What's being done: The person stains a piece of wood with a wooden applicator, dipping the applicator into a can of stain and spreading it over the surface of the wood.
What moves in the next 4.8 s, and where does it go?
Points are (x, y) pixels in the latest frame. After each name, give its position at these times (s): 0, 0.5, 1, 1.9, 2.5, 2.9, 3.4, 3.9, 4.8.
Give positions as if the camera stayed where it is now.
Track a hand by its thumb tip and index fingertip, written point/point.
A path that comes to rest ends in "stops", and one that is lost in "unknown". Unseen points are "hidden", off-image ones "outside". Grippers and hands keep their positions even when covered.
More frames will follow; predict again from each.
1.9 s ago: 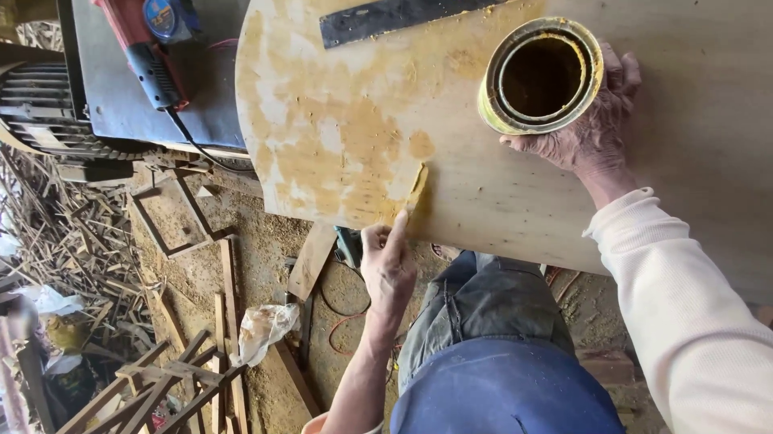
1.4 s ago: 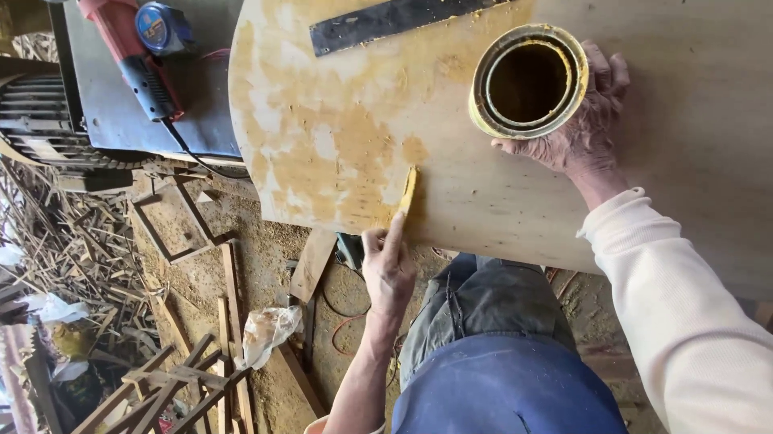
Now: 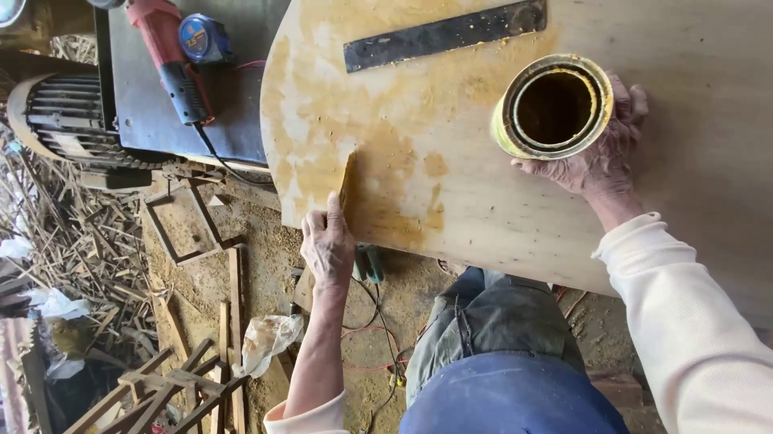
yellow-green can of stain: (552, 108) (548, 110) (546, 112) (542, 115) (535, 111) (534, 120) (563, 116) (535, 121) (500, 165)
flat wooden applicator stick: (344, 188) (386, 179) (392, 158) (313, 153) (411, 169) (501, 131) (475, 188) (471, 174) (474, 186)
left hand: (334, 216)/(330, 194) (366, 207)/(378, 187) (378, 196)/(386, 174) (327, 173)/(333, 153) (397, 192)/(403, 178) (471, 179)/(480, 153) (442, 229)/(462, 186) (444, 213)/(455, 181) (447, 215)/(462, 205)
right hand: (517, 167)/(572, 81) (514, 165)/(570, 84) (512, 166)/(569, 85) (517, 165)/(568, 89) (519, 163)/(567, 86) (507, 183)/(578, 71) (539, 157)/(586, 68) (516, 161)/(568, 79) (497, 189)/(519, 128)

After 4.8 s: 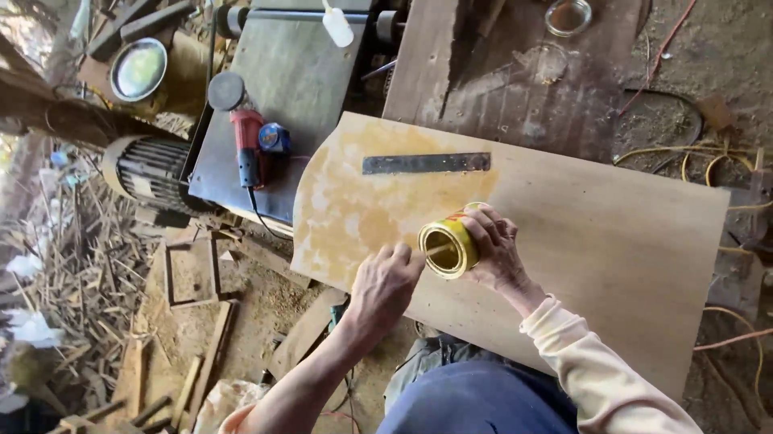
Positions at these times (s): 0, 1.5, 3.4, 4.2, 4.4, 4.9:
yellow-green can of stain: (451, 246) (523, 251) (561, 195) stops
flat wooden applicator stick: (428, 253) (435, 270) (406, 243) (413, 234) (421, 240) (406, 231)
left hand: (407, 269)/(419, 264) (421, 297)/(424, 280) (393, 271)/(397, 251) (401, 265)/(407, 245) (400, 273)/(409, 247) (396, 261)/(403, 242)
right hand: (450, 265)/(460, 222) (504, 284)/(548, 225) (532, 231)/(582, 184) (552, 221)/(581, 186) (600, 194)/(574, 181) (556, 219)/(579, 185)

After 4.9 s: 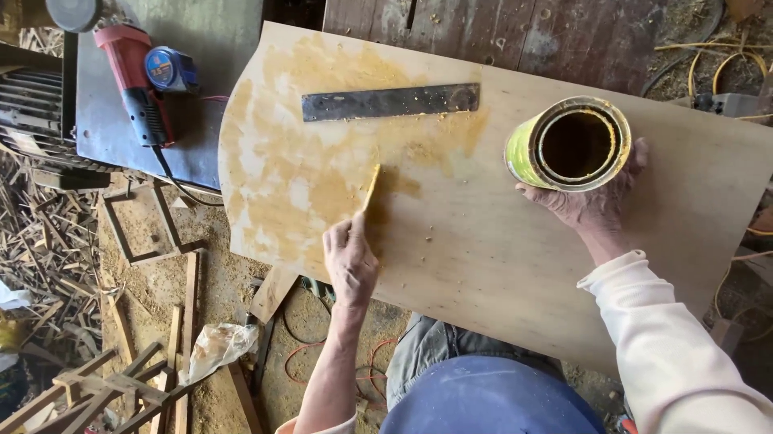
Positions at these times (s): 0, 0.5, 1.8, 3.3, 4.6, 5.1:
yellow-green can of stain: (568, 146) (566, 146) (560, 151) (549, 159) (566, 143) (571, 135)
flat wooden applicator stick: (367, 197) (415, 209) (442, 197) (437, 185) (365, 241) (384, 249)
left hand: (358, 234)/(363, 212) (385, 243)/(402, 218) (406, 221)/(435, 205) (399, 203)/(418, 189) (352, 265)/(350, 263) (359, 284)/(380, 257)
right hand: (559, 178)/(592, 127) (543, 187)/(609, 131) (520, 196)/(583, 128) (534, 181)/(575, 127) (521, 189)/(569, 125) (522, 184)/(566, 123)

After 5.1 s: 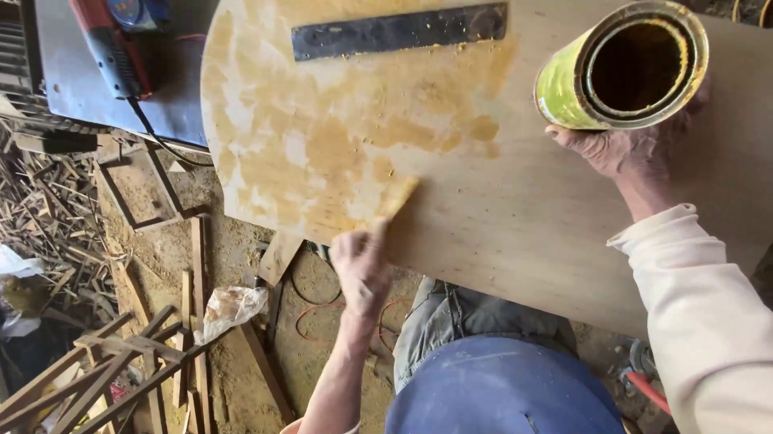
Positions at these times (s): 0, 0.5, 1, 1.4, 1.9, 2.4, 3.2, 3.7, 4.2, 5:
flat wooden applicator stick: (394, 209) (410, 203) (415, 209) (422, 210) (411, 197) (411, 203) (408, 212) (414, 225) (424, 217) (412, 206)
left hand: (367, 246)/(389, 217) (384, 236)/(396, 212) (385, 242)/(401, 217) (396, 237)/(409, 212) (380, 243)/(402, 205) (374, 273)/(395, 230) (392, 267)/(398, 244) (403, 284)/(403, 253) (417, 273)/(410, 241) (392, 259)/(395, 236)
right hand: (554, 132)/(613, 55) (550, 138)/(627, 53) (554, 140)/(649, 51) (552, 139)/(630, 55) (552, 138)/(627, 59) (554, 134)/(636, 54) (556, 138)/(639, 57) (557, 132)/(618, 60) (553, 135)/(623, 60) (704, 78)/(634, 54)

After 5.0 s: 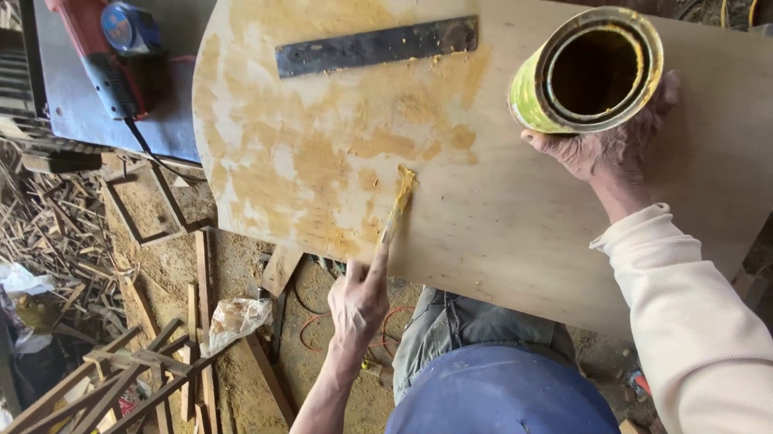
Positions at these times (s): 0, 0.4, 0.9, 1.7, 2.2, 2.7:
flat wooden applicator stick: (395, 215) (389, 233) (401, 212) (388, 210) (391, 245) (395, 215)
left hand: (379, 267)/(379, 244) (379, 266)/(382, 240) (391, 259)/(393, 232) (384, 259)/(385, 233) (383, 287)/(384, 254) (384, 265)/(382, 233)
right hand: (663, 79)/(595, 59) (677, 81)/(601, 54) (565, 122)/(593, 53) (566, 122)/(584, 62) (571, 119)/(590, 57) (526, 134)/(590, 53)

